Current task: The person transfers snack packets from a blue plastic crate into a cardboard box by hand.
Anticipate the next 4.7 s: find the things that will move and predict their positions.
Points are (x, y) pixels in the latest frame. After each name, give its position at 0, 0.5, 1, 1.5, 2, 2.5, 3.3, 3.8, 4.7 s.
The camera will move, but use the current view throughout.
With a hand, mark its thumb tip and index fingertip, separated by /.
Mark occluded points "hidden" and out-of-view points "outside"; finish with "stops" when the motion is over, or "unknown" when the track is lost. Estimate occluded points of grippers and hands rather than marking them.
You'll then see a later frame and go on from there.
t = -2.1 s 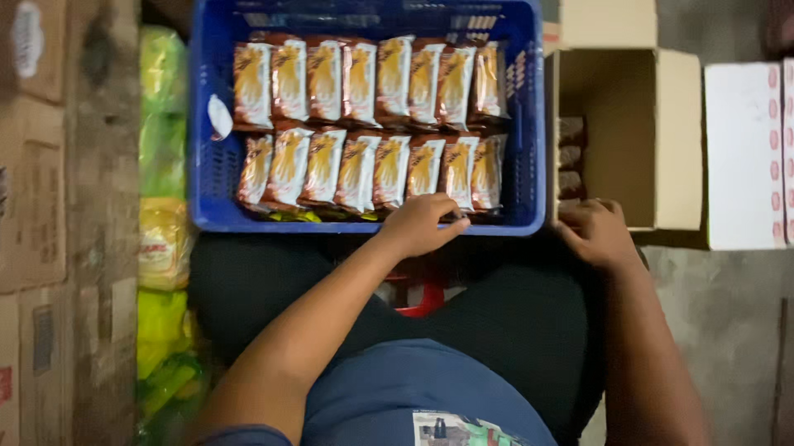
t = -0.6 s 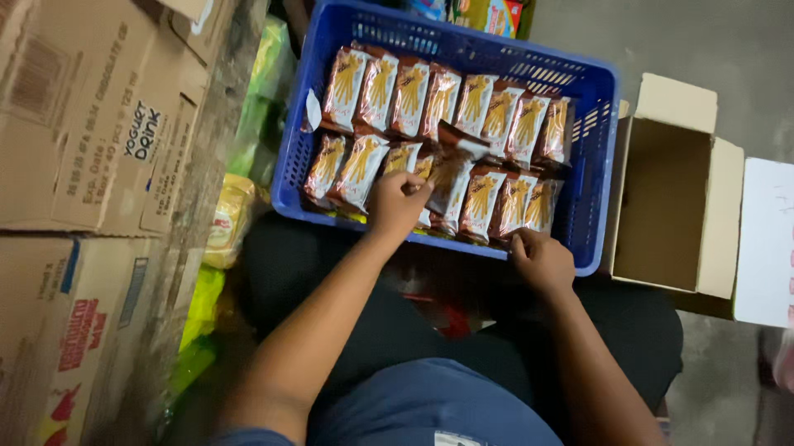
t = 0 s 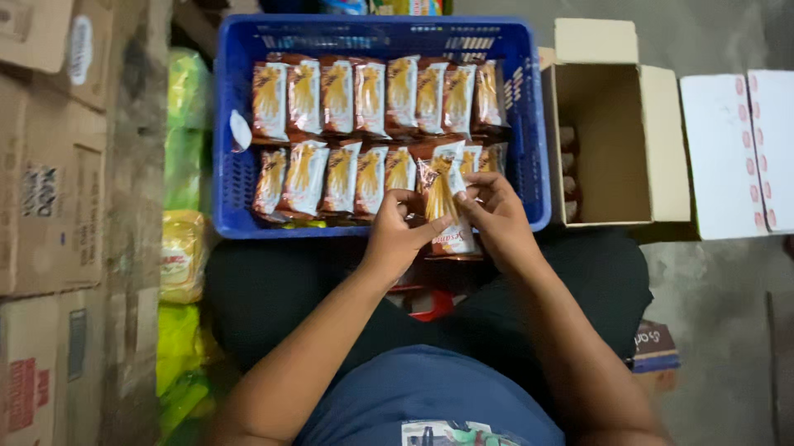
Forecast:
brown and white snack packet: (444, 201) (560, 190) (562, 126) (532, 125) (552, 118) (555, 118) (556, 121) (553, 118) (560, 116)
left hand: (447, 218)/(419, 200) (463, 216)/(455, 201) (446, 218)/(441, 223) (447, 217)/(443, 222) (445, 220)/(444, 225) (445, 219)/(443, 223) (587, 136)/(587, 127) (555, 99)/(561, 69) (545, 107)/(564, 70)
right hand: (463, 195)/(470, 179) (562, 195)/(575, 175) (554, 126)/(563, 107) (552, 129)/(545, 110) (536, 164)/(531, 124) (549, 159)/(544, 137) (537, 166)/(539, 140) (542, 168)/(549, 119) (550, 149)/(551, 136)

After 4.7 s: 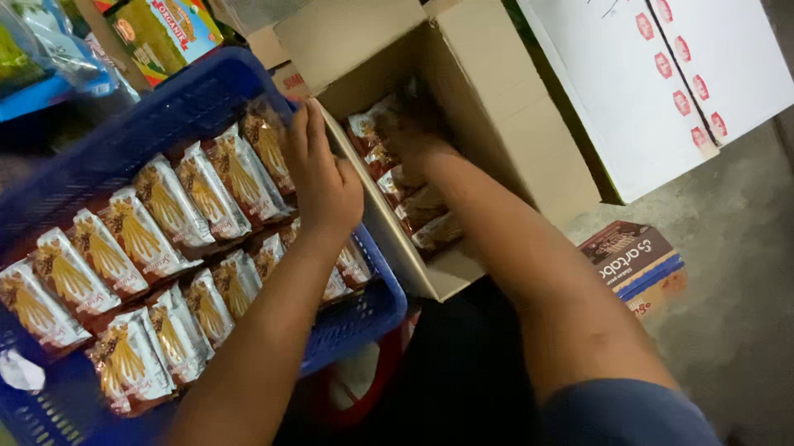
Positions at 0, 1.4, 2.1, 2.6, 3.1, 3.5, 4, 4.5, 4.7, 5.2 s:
brown and white snack packet: (380, 120) (385, 118) (399, 108) stops
brown and white snack packet: (134, 358) (134, 358) (134, 358) (134, 358) (134, 358) (134, 358) (134, 358) (134, 358) (134, 358) (155, 325)
left hand: (327, 158)/(314, 100) (331, 155)/(319, 95) (275, 363)/(260, 323) (167, 428)/(162, 407) outside/(146, 426) outside/(141, 435) outside/(143, 430) (66, 445)/(75, 440) (121, 405)/(129, 395) (192, 341)/(187, 339)
right hand: (388, 174)/(386, 147) (405, 171)/(373, 130) (453, 295)/(433, 286) (373, 317)/(358, 316) (367, 325)/(353, 318) (377, 321)/(354, 312) (379, 325)/(356, 313) (289, 358)/(284, 340) (261, 357)/(254, 343) (274, 342)/(268, 331)

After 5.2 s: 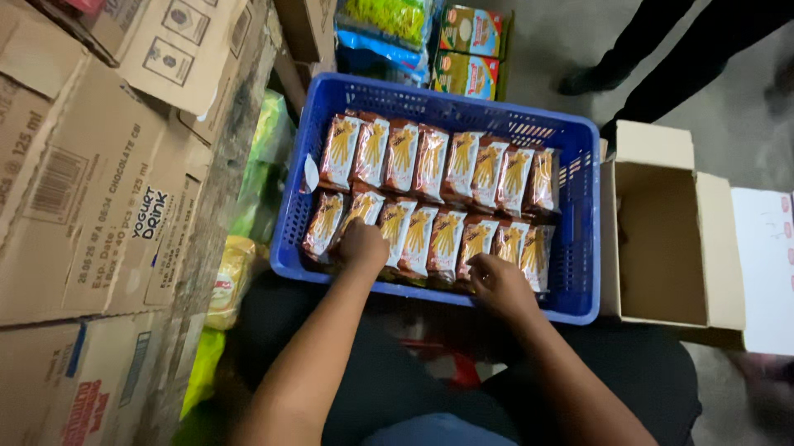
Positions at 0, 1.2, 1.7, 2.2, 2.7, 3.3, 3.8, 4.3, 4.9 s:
brown and white snack packet: (361, 216) (722, 265) (603, 284) (581, 272) (574, 273) (590, 271) (621, 271) stops
left hand: (388, 241)/(374, 239) (517, 300)/(517, 297) (499, 295)/(498, 299) (503, 294)/(501, 299) (504, 294)/(502, 298) (502, 292)/(500, 297) (499, 292)/(498, 295) (510, 279)/(503, 286) (340, 214)/(338, 215)
right hand: (471, 275)/(469, 266) (722, 273)/(753, 258) (626, 272)/(593, 259) (593, 291)/(578, 285) (593, 294)/(590, 293) (617, 297)/(589, 286) (656, 287)/(634, 273) (550, 266)/(547, 259) (523, 275)/(521, 270)

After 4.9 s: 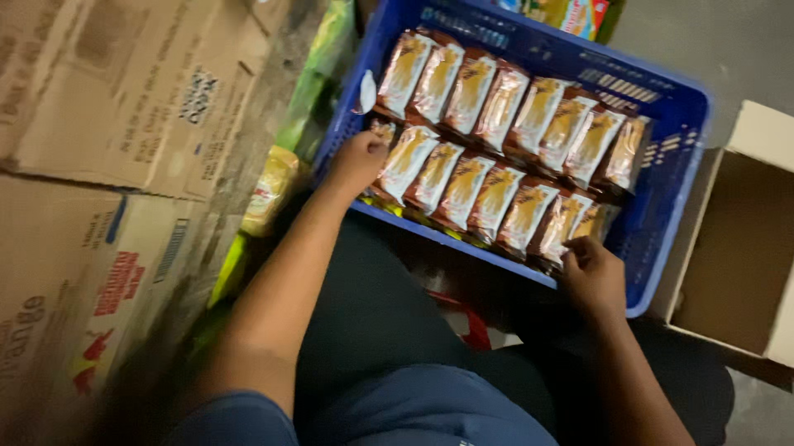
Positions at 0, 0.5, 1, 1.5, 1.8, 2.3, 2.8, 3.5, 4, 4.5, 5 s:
brown and white snack packet: (403, 162) (405, 164) (456, 171) (567, 271) (687, 316) outside (661, 262) (653, 250) (644, 262) (659, 268) (676, 286)
left hand: (388, 147)/(385, 148) (388, 166)/(385, 164) (434, 195)/(427, 171) (529, 278)/(528, 258) (524, 262)/(529, 256) (518, 253)/(511, 252) (506, 250)/(501, 247) (486, 241)/(485, 241) (490, 244)/(491, 241) (490, 247)/(491, 245) (504, 248)/(500, 245)
right hand: (566, 255)/(565, 249) (571, 256)/(569, 251) (553, 247)/(552, 236) (567, 276)/(581, 250) (681, 325)/(698, 295) (791, 304)/(792, 276) (653, 268)/(651, 253) (642, 262)/(638, 247) (619, 282)/(612, 254) (656, 313)/(619, 269) (671, 287)/(659, 258)

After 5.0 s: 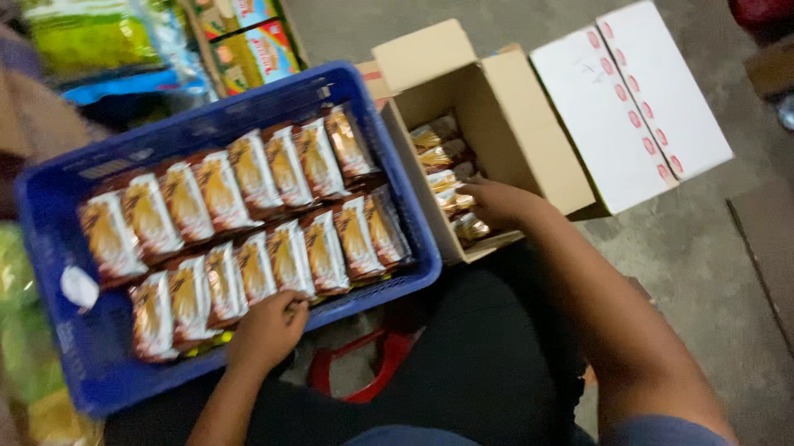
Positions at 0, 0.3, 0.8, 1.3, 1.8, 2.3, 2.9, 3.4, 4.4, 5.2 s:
brown and white snack packet: (189, 299) (189, 299) (189, 299) (189, 299) (201, 285) (158, 299) (264, 321) (370, 313) (447, 164) (437, 179)
left hand: (303, 307)/(306, 302) (296, 310)/(300, 303) (153, 347)/(161, 333) (176, 298)/(167, 295) (207, 299)/(197, 294) (150, 309)/(151, 304) (258, 332)/(244, 313) (361, 329)/(342, 301) (344, 288)/(345, 293) (336, 291)/(339, 291)
right hand: (475, 208)/(453, 192) (452, 223)/(433, 210) (355, 290)/(346, 285) (353, 289)/(347, 286) (360, 289)/(355, 283) (357, 287)/(352, 281) (335, 291)/(320, 279) (380, 321)/(383, 282) (451, 165)/(461, 158) (448, 207)/(440, 165)

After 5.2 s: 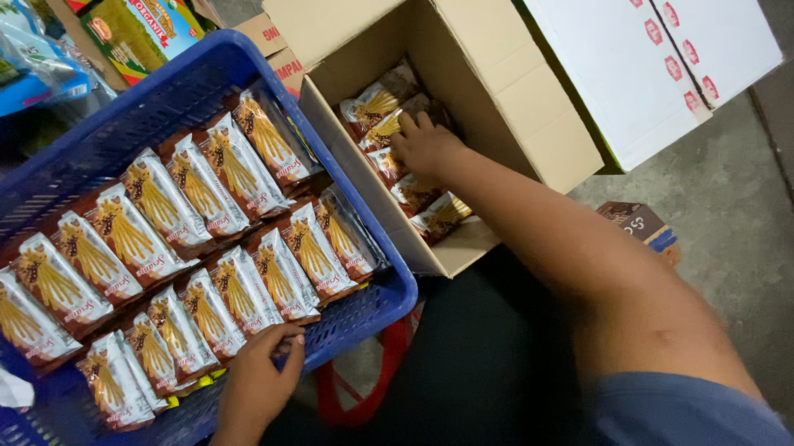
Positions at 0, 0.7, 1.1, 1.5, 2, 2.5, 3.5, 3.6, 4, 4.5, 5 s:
brown and white snack packet: (27, 320) (27, 320) (27, 320) (27, 320) (27, 320) (27, 320) (22, 333) (9, 352) (37, 365) (93, 375) (96, 386)
left hand: (299, 340)/(303, 335) (297, 342)/(303, 339) (297, 342)/(302, 340) (295, 340)/(302, 340) (273, 352)/(278, 354) (180, 403)/(191, 400) (52, 359)/(73, 346) (41, 368)/(63, 369) (60, 392)/(70, 384) (120, 413)/(105, 404) (119, 427)/(98, 421)
right hand: (417, 191)/(398, 139) (440, 184)/(394, 169) (459, 198)/(413, 162) (455, 184)/(415, 167) (432, 260)/(426, 239) (353, 310)/(332, 299) (365, 288)/(359, 279) (359, 291)/(353, 281) (356, 290)/(356, 281) (345, 297)/(324, 294) (352, 313)/(333, 310)

